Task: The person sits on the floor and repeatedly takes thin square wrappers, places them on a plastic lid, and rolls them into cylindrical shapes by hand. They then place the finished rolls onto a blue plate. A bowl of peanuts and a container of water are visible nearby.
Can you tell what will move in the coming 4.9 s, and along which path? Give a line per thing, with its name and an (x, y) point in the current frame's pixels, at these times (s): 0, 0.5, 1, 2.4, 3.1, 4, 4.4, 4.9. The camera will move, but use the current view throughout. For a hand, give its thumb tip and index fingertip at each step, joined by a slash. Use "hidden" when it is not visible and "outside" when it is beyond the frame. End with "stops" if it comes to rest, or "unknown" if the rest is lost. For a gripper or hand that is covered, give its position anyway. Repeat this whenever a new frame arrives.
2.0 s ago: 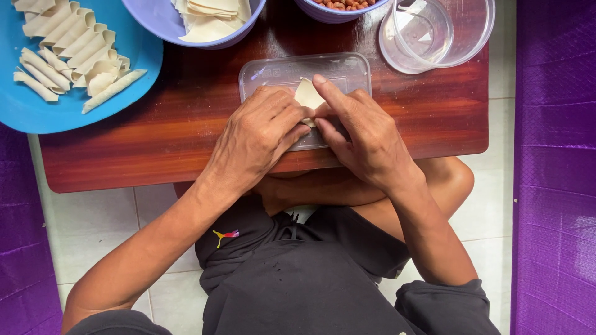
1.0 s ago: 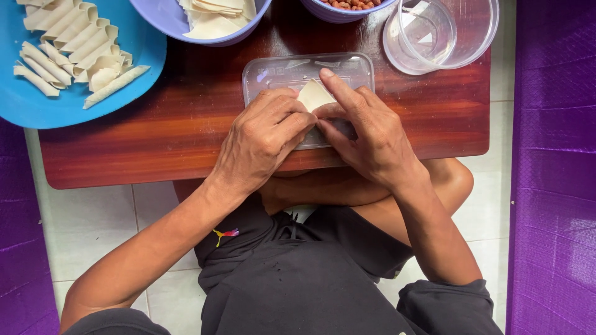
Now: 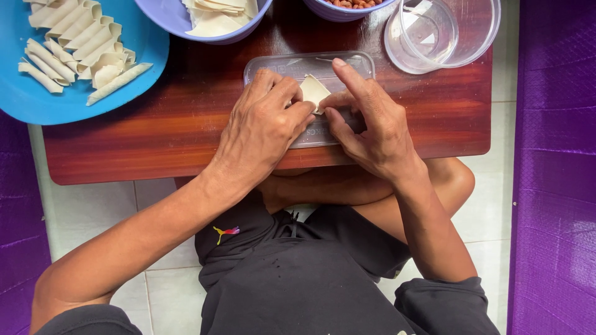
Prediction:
thin cream pastry wrapper: (313, 95) (310, 93) (312, 92) (313, 90) (313, 88) (316, 81) (305, 81) (309, 83)
left hand: (307, 114)/(306, 112) (315, 108)/(303, 111) (311, 108)/(306, 104) (309, 101)/(302, 99) (310, 98)/(301, 94) (308, 84)/(302, 82) (292, 95)/(288, 92) (318, 111)/(324, 98)
right hand: (330, 112)/(337, 64) (321, 114)/(319, 79) (319, 107)/(320, 65) (320, 101)/(317, 41) (318, 98)/(315, 50) (314, 83)/(316, 33) (314, 77)/(310, 28) (320, 83)/(354, 41)

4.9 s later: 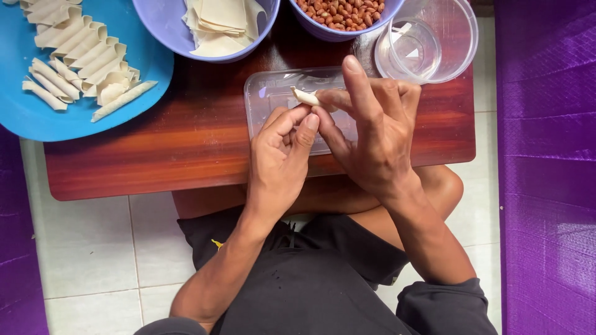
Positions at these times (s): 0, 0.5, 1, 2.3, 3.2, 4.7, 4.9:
thin cream pastry wrapper: (308, 98) (330, 101) (390, 90) (386, 97) (356, 92) outside outside
left hand: (317, 124)/(321, 111) (329, 106)/(341, 106) (389, 95)/(396, 100) (379, 98)/(374, 126) (354, 99)/(353, 114) outside outside
right hand: (318, 97)/(351, 61) (364, 102)/(411, 72) (459, 33)/(427, 60) (429, 115)/(387, 83) (363, 118)/(401, 67) (8, 83)/outside (12, 89)/outside

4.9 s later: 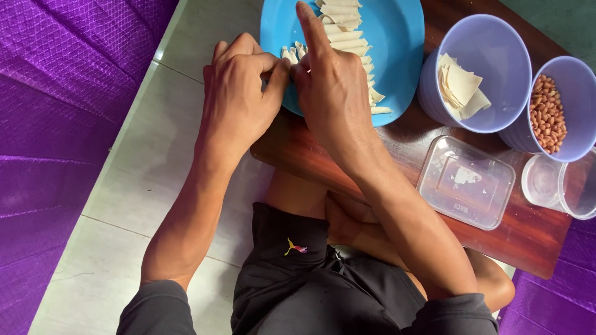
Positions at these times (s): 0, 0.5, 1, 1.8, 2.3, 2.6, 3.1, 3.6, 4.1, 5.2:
thin cream pastry wrapper: (289, 62) (295, 74) (288, 85) stops
thin cream pastry wrapper: hidden hidden hidden hidden (449, 108) (456, 108) (547, 210) (495, 234) (485, 223) (480, 216)
left hand: (284, 65)/(279, 80) (293, 71)/(284, 76) (290, 71)/(284, 77) (445, 109)/(450, 102) (430, 116)/(441, 104) (449, 113)/(456, 98) (556, 210)/(563, 207) (507, 238)/(510, 229) (474, 235)/(479, 226) (464, 231)/(479, 208)
right hand: (306, 72)/(304, 2) (327, 78)/(327, 15) (327, 86)/(329, 22) (545, 117)/(526, 134) (564, 159)/(568, 141) (567, 166)/(574, 148) (537, 222)/outside (496, 239)/(541, 225) (506, 240)/(546, 229) (489, 222)/(521, 202)

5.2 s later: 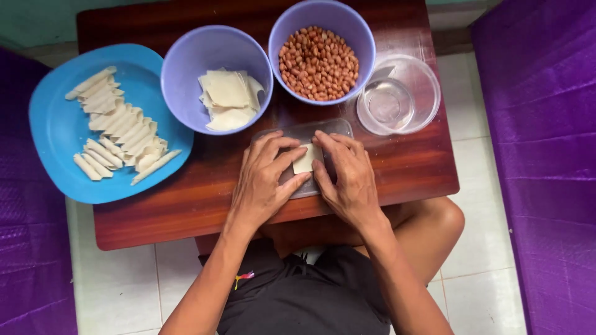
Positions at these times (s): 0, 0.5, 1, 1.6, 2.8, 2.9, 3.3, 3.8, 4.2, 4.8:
thin cream pastry wrapper: (305, 158) (308, 162) (304, 167) (303, 162) (303, 176) (305, 180) (303, 180) (300, 179) (296, 179) (293, 188)
left hand: (310, 176)/(306, 151) (313, 179)/(309, 152) (314, 173)/(309, 153) (307, 176)/(297, 145) (285, 164)/(291, 136) (290, 160)/(288, 127) (296, 159)/(289, 127) (290, 156)/(295, 131) (290, 160)/(299, 148) (287, 154)/(288, 187)
right hand: (314, 159)/(314, 130) (316, 162)/(316, 137) (318, 166)/(318, 142) (313, 161)/(314, 137) (320, 151)/(329, 124) stops

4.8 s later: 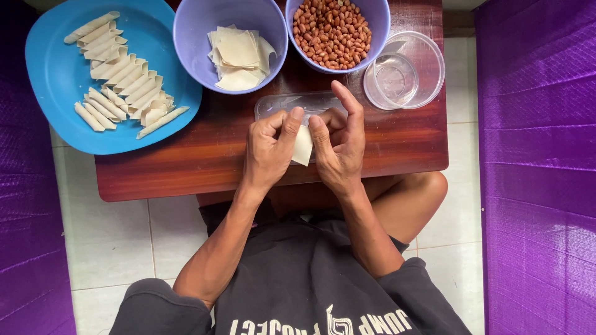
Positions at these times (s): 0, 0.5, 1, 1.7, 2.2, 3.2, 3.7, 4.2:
thin cream pastry wrapper: (301, 145) (300, 146) (300, 144) (299, 153) (301, 149) (304, 126) (303, 123) (301, 121)
left hand: (299, 110)/(296, 144) (292, 111)/(289, 143) (299, 118)/(286, 148) (296, 121)/(289, 150) (298, 124)/(284, 151) (304, 138)/(299, 124) (306, 135)/(302, 121) (311, 138)/(301, 107)
right hand: (316, 120)/(340, 83) (312, 119)/(334, 81) (308, 119)/(323, 84) (306, 126)/(323, 86) (312, 128)/(331, 87) (316, 124)/(317, 100) stops

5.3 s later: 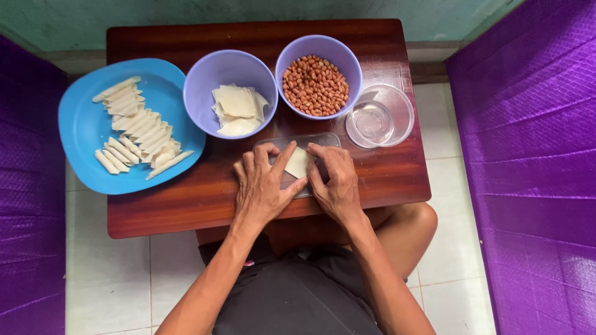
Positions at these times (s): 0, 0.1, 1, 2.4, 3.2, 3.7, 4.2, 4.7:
left hand: (305, 181)/(294, 145) (307, 183)/(294, 145) (308, 192)/(289, 152) (303, 186)/(285, 144) (290, 165)/(274, 139) (257, 156)/(265, 161) (264, 156)/(270, 176) (273, 163)/(267, 188)
right hand: (309, 161)/(306, 144) (308, 164)/(306, 145) (308, 174)/(309, 156) (307, 168)/(305, 148) (312, 162)/(311, 143) (321, 164)/(323, 164) (342, 154)/(337, 174) (328, 154)/(323, 161)

